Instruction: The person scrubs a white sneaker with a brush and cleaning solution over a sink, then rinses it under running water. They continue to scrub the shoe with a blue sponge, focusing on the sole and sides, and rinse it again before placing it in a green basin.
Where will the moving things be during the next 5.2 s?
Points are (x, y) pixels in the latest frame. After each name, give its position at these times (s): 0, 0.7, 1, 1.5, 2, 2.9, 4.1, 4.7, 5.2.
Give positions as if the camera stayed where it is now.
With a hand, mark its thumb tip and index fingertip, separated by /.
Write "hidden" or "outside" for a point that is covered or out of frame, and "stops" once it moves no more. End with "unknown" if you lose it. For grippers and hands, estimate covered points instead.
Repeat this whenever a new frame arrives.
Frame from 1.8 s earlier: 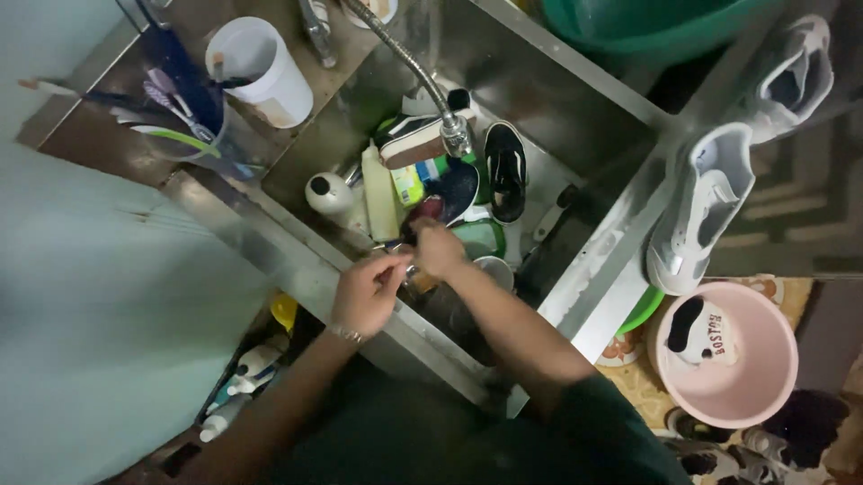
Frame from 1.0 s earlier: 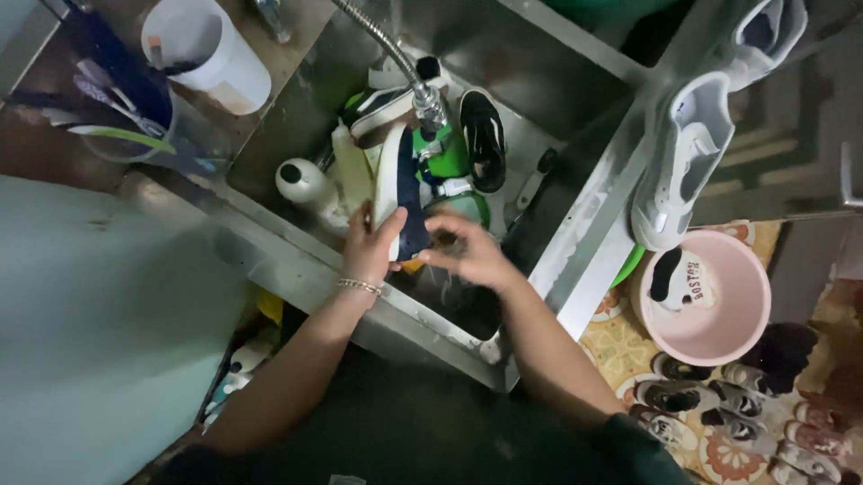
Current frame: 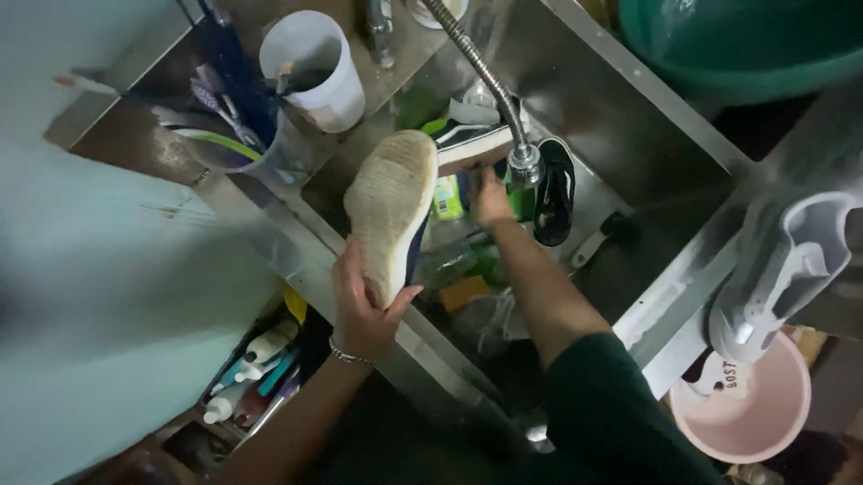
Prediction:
navy sneaker with white sole: (392, 216) (405, 215) (410, 215) (439, 237) (457, 254) (482, 395) (498, 377) (487, 356) (490, 339)
blue scrub brush: (465, 187) (533, 288) (525, 319) (532, 326) (540, 336) (573, 396) outside outside outside
left hand: (423, 293)/(352, 239) (422, 289)/(361, 237) (422, 289)/(366, 239) (433, 297)/(375, 246) (433, 306)/(394, 265) (514, 386)/(526, 333) (539, 330)/(559, 329) (521, 307)/(533, 279) (513, 313)/(523, 280)
right hand: (466, 188)/(479, 173) (542, 281)/(535, 275) (520, 322)/(543, 300) (502, 300)/(509, 298) (526, 329)/(563, 301) (588, 318)/(577, 289) (536, 354)/(548, 375) (562, 342)/(561, 373) (537, 349)/(533, 380)

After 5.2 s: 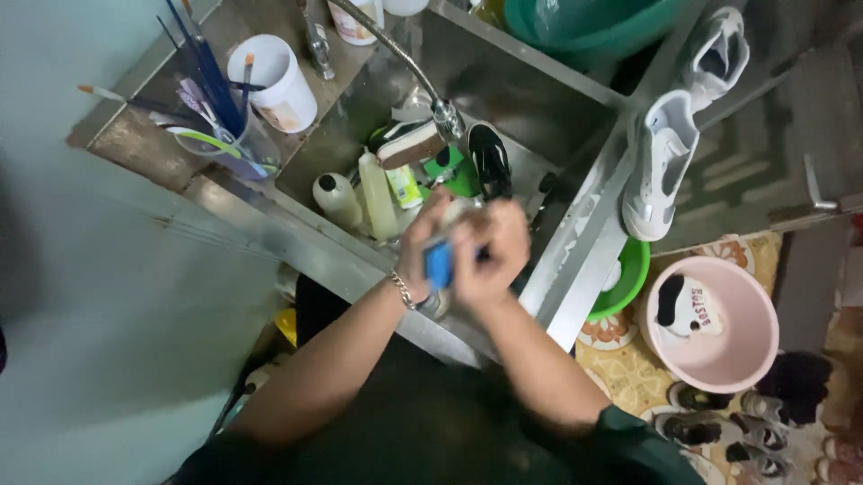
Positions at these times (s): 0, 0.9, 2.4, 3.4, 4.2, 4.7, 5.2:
navy sneaker with white sole: (448, 249) (449, 244) (443, 252) (431, 247) (410, 257) (396, 288) (388, 296)
blue scrub brush: (442, 263) (437, 284) (481, 240) (421, 317) (427, 310) (455, 271) (438, 302)
left hand: (459, 222)/(463, 198) (444, 199)/(455, 193) (431, 196)/(453, 193) (409, 196)/(436, 200) (377, 217)/(401, 212) (342, 264)/(365, 248) (351, 281)/(357, 266)
right hand: (470, 215)/(477, 248) (474, 224)/(480, 254) (493, 215)/(495, 243) (449, 255)/(455, 279) (442, 260)/(453, 283) (460, 247)/(467, 271) (445, 260)/(455, 283)

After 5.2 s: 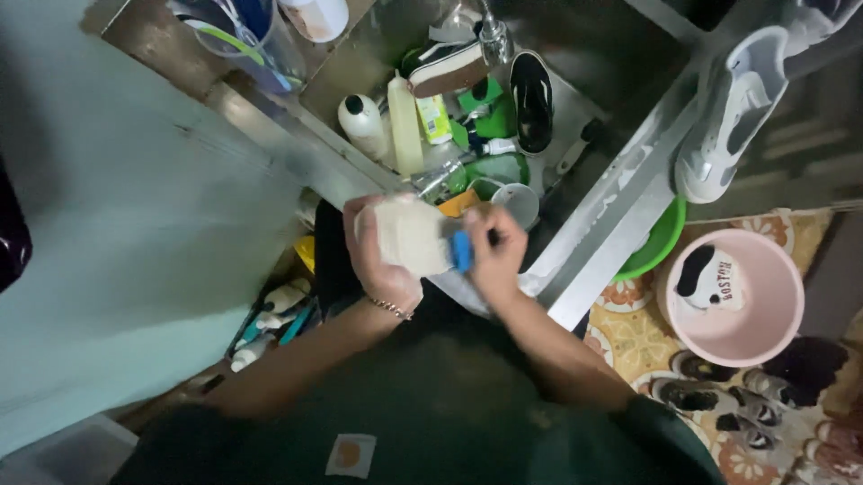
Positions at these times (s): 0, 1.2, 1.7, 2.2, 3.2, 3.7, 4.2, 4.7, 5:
navy sneaker with white sole: (414, 237) (421, 277) (422, 271) (427, 265) (422, 275) (430, 265) (440, 269) (443, 289) (443, 289)
blue scrub brush: (462, 249) (456, 264) (470, 271) (499, 229) (454, 261) (477, 204) (484, 227) (472, 278) (473, 278)
left hand: (377, 218)/(384, 203) (412, 278)/(393, 272) (405, 263)/(402, 276) (400, 268)/(404, 279) (410, 270)/(399, 273) (417, 270)/(399, 269) (434, 304)/(421, 278) (441, 326)/(440, 280) (439, 326)/(439, 278)
right hand: (475, 206)/(483, 232) (464, 216)/(471, 238) (478, 230)/(492, 255) (503, 212)/(504, 231) (467, 214)/(474, 234) (479, 189)/(485, 202) (482, 202)/(493, 219) (471, 229)/(484, 250) (471, 225)/(487, 247)

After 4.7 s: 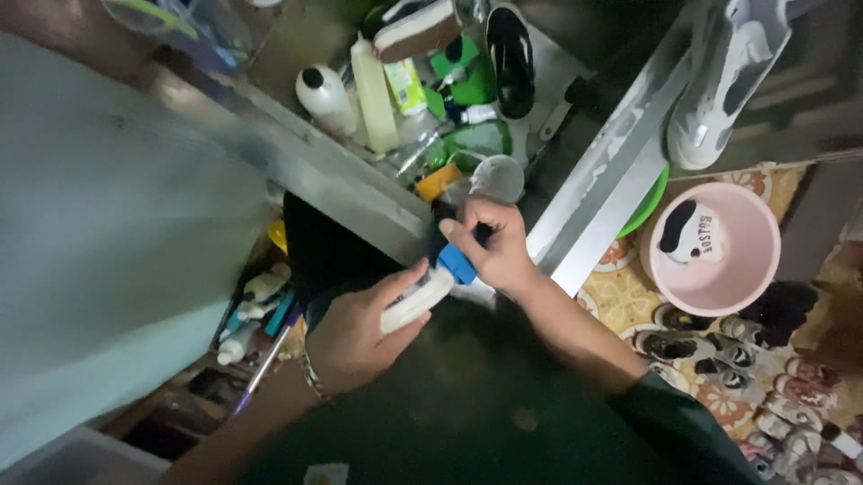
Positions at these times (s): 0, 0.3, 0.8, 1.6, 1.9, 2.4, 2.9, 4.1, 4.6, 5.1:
navy sneaker with white sole: (426, 280) (427, 280) (434, 272) (453, 257) (451, 255) (456, 241) (458, 231) (370, 228) (478, 239) (473, 239)
blue scrub brush: (457, 261) (457, 261) (460, 253) (484, 247) (485, 242) (462, 286) (441, 311) (509, 162) (516, 220) (507, 236)
left hand: (427, 320)/(422, 270) (424, 320)/(421, 267) (443, 311)/(434, 259) (462, 290)/(451, 230) (466, 284)/(452, 223) (463, 284)/(452, 226) (462, 282)/(448, 222) (393, 270)/(356, 232) (507, 232)/(495, 202) (518, 226)/(506, 207)
right hand: (453, 209)/(468, 230) (453, 204)/(471, 228) (462, 207)/(480, 234) (488, 211)/(499, 242) (484, 207)/(500, 239) (464, 224)/(484, 257) (452, 240)/(471, 267) (508, 176)/(522, 167) (530, 176)/(542, 195) (526, 177)/(538, 205)

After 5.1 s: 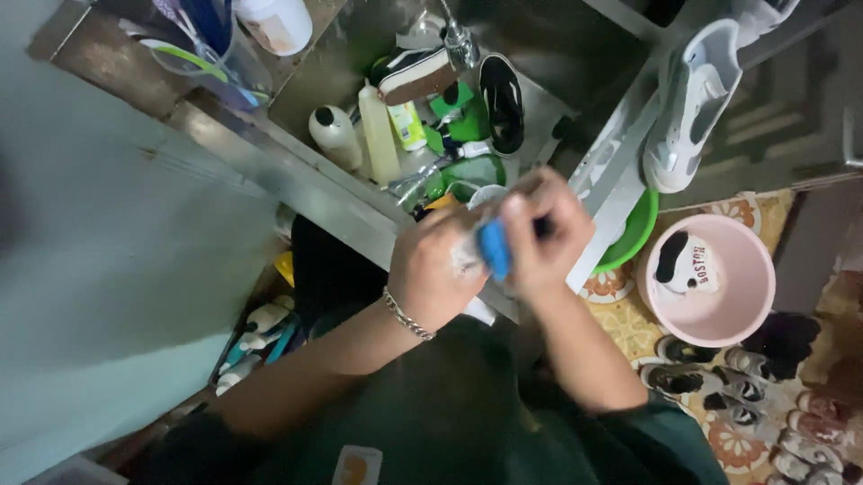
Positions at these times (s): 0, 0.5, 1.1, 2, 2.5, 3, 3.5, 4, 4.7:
navy sneaker with white sole: (465, 251) (468, 258) (471, 246) (512, 223) (506, 274) (503, 268) (493, 272) (503, 258) (501, 262)
blue scrub brush: (495, 248) (494, 251) (498, 234) (579, 206) (545, 262) (547, 255) (520, 267) (548, 239) (549, 246)
left hand: (504, 238)/(493, 221) (510, 243)/(490, 239) (506, 232)/(488, 236) (498, 261)/(498, 211) (491, 293)/(504, 261) (491, 291)/(503, 260) (496, 289)/(493, 264) (486, 289)/(493, 260) (484, 287)/(494, 257)
right hand: (509, 194)/(522, 220) (497, 201)/(515, 229) (501, 187)/(517, 216) (592, 163)/(596, 192) (551, 230)/(561, 252) (561, 224)/(571, 245) (527, 234)/(539, 259) (555, 215)/(564, 238) (556, 217)/(564, 240)

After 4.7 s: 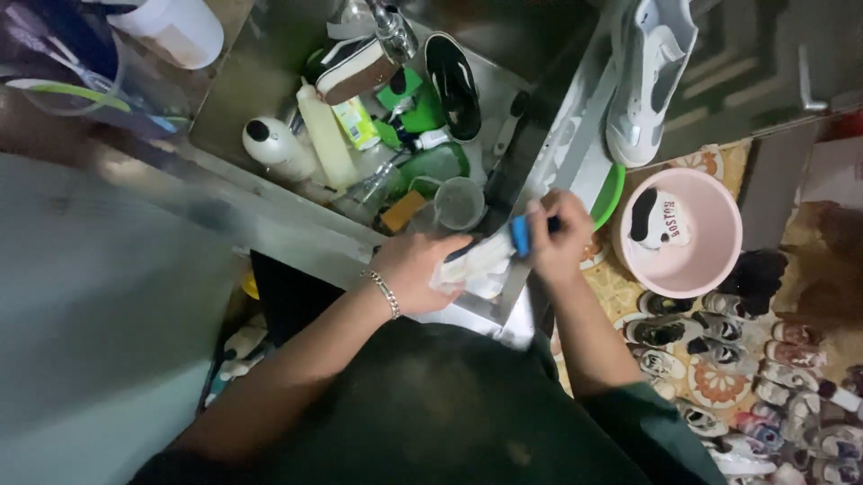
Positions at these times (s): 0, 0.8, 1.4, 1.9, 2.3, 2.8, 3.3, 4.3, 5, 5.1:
navy sneaker with white sole: (473, 257) (471, 252) (436, 262) (450, 240) (439, 247) (426, 243) (426, 238) (392, 258) (413, 259) (411, 261)
blue scrub brush: (520, 234) (517, 230) (460, 249) (431, 324) (464, 272) (462, 320) (447, 337) (411, 300) (437, 270) (434, 272)
left hand: (459, 287)/(465, 253) (454, 291)/(463, 241) (442, 317)/(416, 248) (445, 314)/(429, 246) (450, 321)/(430, 262) (462, 316)/(422, 237) (468, 311)/(436, 247) (398, 304)/(393, 268) (385, 243)/(395, 250) (383, 240)/(396, 248)
right hand: (524, 203)/(535, 226) (526, 201)/(532, 222) (460, 216)/(477, 237) (437, 270)/(452, 287) (464, 240)/(482, 259) (465, 272)/(477, 294) (443, 294)/(461, 309) (407, 245)/(430, 257) (435, 233)/(454, 254) (432, 238)/(449, 261)

